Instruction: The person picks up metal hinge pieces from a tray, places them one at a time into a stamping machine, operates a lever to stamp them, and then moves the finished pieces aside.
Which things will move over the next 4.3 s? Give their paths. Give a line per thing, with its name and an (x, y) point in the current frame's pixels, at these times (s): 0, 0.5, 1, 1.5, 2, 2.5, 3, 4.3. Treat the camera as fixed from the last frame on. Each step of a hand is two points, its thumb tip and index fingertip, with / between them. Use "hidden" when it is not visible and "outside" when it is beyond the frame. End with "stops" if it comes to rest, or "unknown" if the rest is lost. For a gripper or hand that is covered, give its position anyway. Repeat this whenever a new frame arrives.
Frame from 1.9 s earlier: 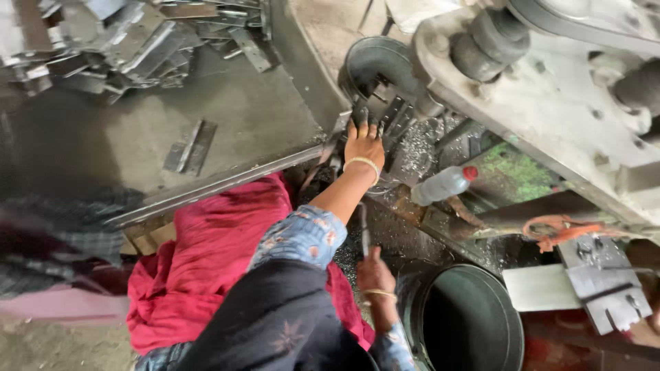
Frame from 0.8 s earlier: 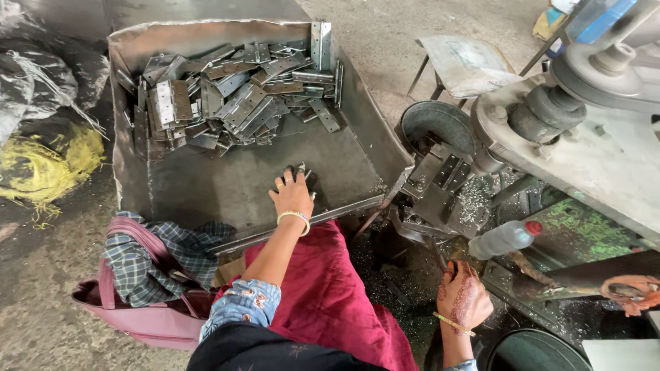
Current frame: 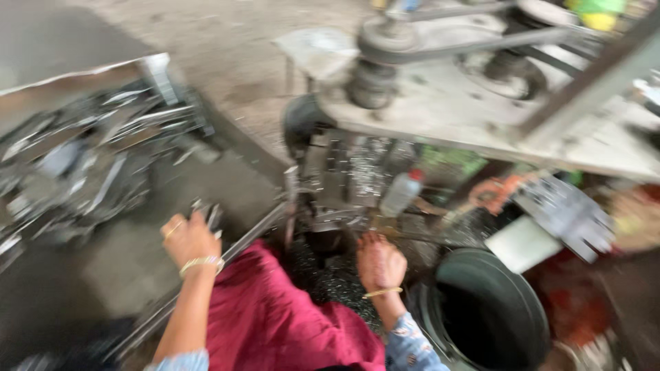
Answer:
bent metal lever handle: (352, 236) (352, 236) (352, 234) (351, 234) (349, 235) (351, 238) (342, 258) (340, 259)
steel hinge: (207, 216) (204, 221) (221, 244) (203, 246) (279, 207) (320, 193) (318, 179) (321, 160)
left hand: (211, 233)/(198, 220) (211, 235)/(197, 225) (231, 260)/(210, 245) (204, 276)/(204, 254) (266, 227)/(273, 207) (332, 219)/(325, 200) (322, 202)/(321, 196) (323, 178)/(322, 175)
right hand: (362, 242)/(368, 241) (362, 244)/(368, 245) (361, 246)/(366, 245) (361, 247)/(366, 245) (356, 245)/(363, 242) (357, 254)/(363, 242) (349, 284)/(356, 274) (346, 280)/(357, 270)

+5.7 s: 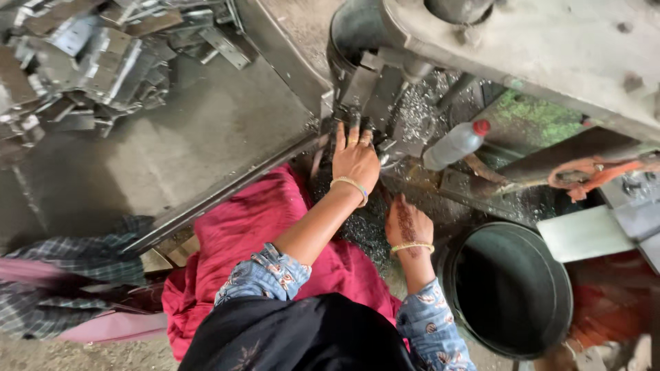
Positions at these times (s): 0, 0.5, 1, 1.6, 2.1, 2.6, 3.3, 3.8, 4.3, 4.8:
bent metal lever handle: (385, 192) (391, 198) (380, 202) (385, 198) (385, 196) (383, 200) (384, 182) (385, 168) (387, 175) (381, 177)
steel hinge: (361, 126) (383, 101) (369, 117) (377, 101) (379, 90) (377, 99) (331, 142) hidden hidden hidden
folded steel hinge: (225, 47) (225, 47) (225, 47) (225, 47) (225, 47) (225, 47) (225, 47) (220, 37) (197, 76) (126, 172)
small bunch of steel hinges: hidden hidden hidden hidden hidden hidden hidden hidden (126, 78) (92, 65)
left hand: (379, 151)/(369, 146) (384, 130)/(382, 124) (373, 139)/(371, 135) (377, 130)/(375, 123) (377, 122)/(377, 116) (377, 122)/(375, 111) (328, 153)/(327, 146) (257, 64)/(255, 49) (252, 101)/(246, 84) (150, 91)/(83, 59)
right hand: (395, 211)/(400, 209) (393, 224)/(404, 215) (382, 235)/(396, 220) (386, 231)/(398, 225) (387, 231)/(399, 220) (383, 227)/(396, 220) (402, 187)/(416, 174) (403, 162)/(412, 159) (402, 164)/(414, 164) (407, 173)/(415, 172)

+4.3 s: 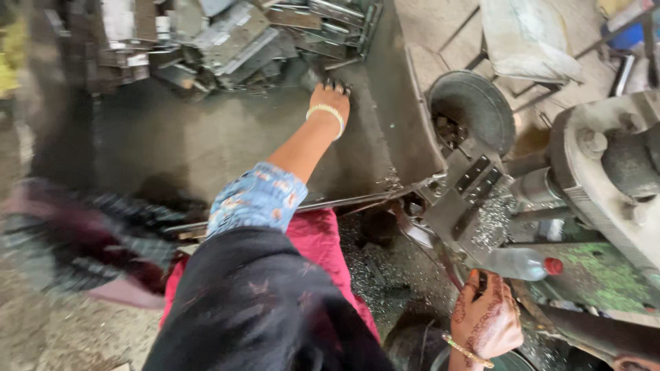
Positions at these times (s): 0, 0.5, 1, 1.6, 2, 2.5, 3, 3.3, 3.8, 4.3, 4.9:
bent metal lever handle: (452, 271) (441, 268) (455, 275) (447, 278) (444, 286) (432, 286) (432, 284) (428, 286) (429, 288) (419, 286) (416, 278)
folded steel hinge: (318, 82) (250, 193) (250, 193) hidden hidden hidden hidden hidden hidden hidden hidden
small bunch of steel hinges: (235, 39) (220, 18) (282, 82) (318, 188) (344, 209) stops
steel hinge: hidden hidden hidden (326, 167) (325, 163) (378, 160) (423, 192) (452, 215) (457, 210) (454, 200) (451, 201)
left hand: (338, 118)/(340, 98) (261, 70)/(217, 10) (290, 138)/(277, 95) (306, 161)/(308, 156) (300, 159)/(304, 154) (358, 164)/(360, 154) (410, 214)/(401, 208) (446, 228)/(448, 212) (437, 247)/(434, 236) (440, 234)/(438, 222) (441, 225)/(448, 210)
right hand: (475, 272)/(486, 276) (474, 281)/(480, 283) (483, 284)/(492, 293) (456, 298)/(474, 298) (431, 304)/(455, 295) (420, 304)/(442, 299) (419, 307)/(443, 300) (418, 308)/(442, 300) (416, 310)/(435, 304) (413, 312)/(428, 303) (406, 304)/(419, 298)

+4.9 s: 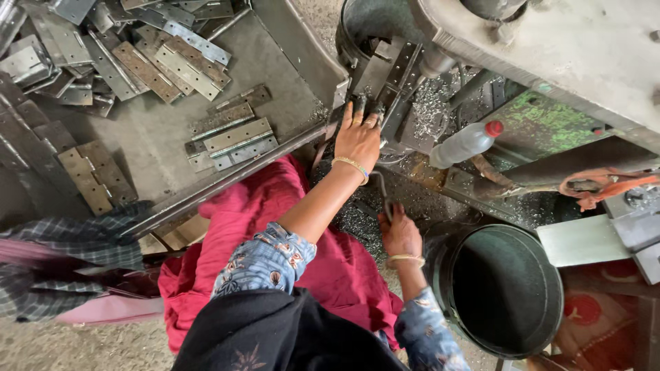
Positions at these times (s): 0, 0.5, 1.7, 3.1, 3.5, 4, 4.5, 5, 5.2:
steel hinge: (375, 107) (382, 93) (387, 61) (381, 100) (378, 105) (380, 92) stops
left hand: (375, 132)/(378, 117) (382, 122)/(379, 105) (393, 99)/(392, 87) (387, 120)/(384, 115) (379, 135)/(377, 122) (380, 126)/(379, 116) (378, 132)/(377, 125) (381, 123)/(381, 114) (380, 122)/(383, 103)
right hand: (381, 218)/(392, 208) (381, 219)/(393, 216) (373, 234)/(376, 209) (384, 211)/(401, 201) (374, 223)/(387, 219) (377, 220)/(390, 214) (374, 224)/(388, 221) (376, 219)/(389, 214) (382, 218)/(395, 214)

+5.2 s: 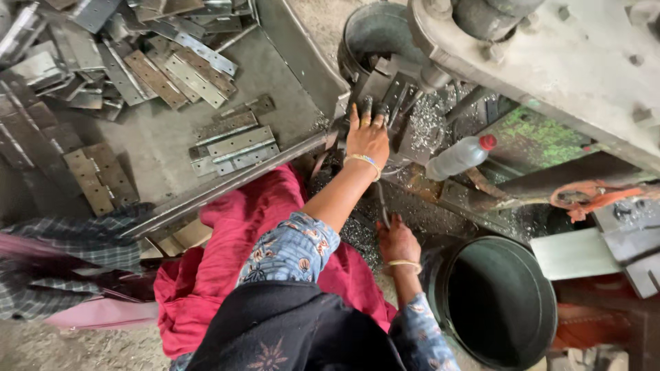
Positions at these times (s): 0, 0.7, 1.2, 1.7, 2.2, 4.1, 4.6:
bent metal lever handle: (382, 203) (374, 214) (381, 186) (385, 191) (386, 187) (380, 211) (378, 209)
steel hinge: (382, 109) (385, 94) (261, 134) hidden hidden hidden hidden
steel hinge: (243, 148) (243, 148) (243, 148) (253, 140) (351, 147) (384, 116) (382, 110)
left hand: (379, 134)/(382, 118) (387, 117)/(387, 105) (268, 155)/(266, 150) (238, 145)/(235, 127) (336, 151)/(333, 139) (376, 148)/(373, 138) (379, 136)/(380, 118)
right hand: (379, 228)/(392, 225) (371, 240)/(382, 227) (391, 198)/(406, 191) (398, 199)/(411, 195) (397, 198)/(410, 197) (380, 232)/(386, 236) (377, 232)/(391, 225)

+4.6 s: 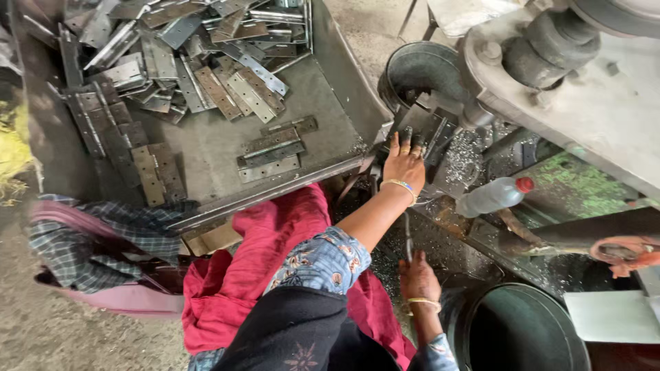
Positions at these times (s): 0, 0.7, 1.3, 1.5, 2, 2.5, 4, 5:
bent metal lever handle: (407, 235) (405, 236) (414, 219) (416, 217) (423, 231) (418, 224) (396, 244) (405, 226)
steel hinge: (423, 139) (432, 125) (416, 145) (417, 168) (432, 148) (425, 144) (416, 150) (412, 135)
left hand: (417, 164)/(420, 146) (426, 147)/(426, 134) (400, 199)/(414, 154) (402, 194)/(407, 183) (444, 178)/(442, 173) (417, 176)/(415, 169) (409, 171)/(412, 161) (416, 159)/(410, 152)
right hand: (405, 258)/(419, 253) (401, 256)/(416, 252) (419, 239)/(434, 225) (420, 235)/(436, 231) (420, 232)/(436, 230) (419, 239)/(436, 234) (392, 267)/(410, 258) (409, 265)/(416, 261)

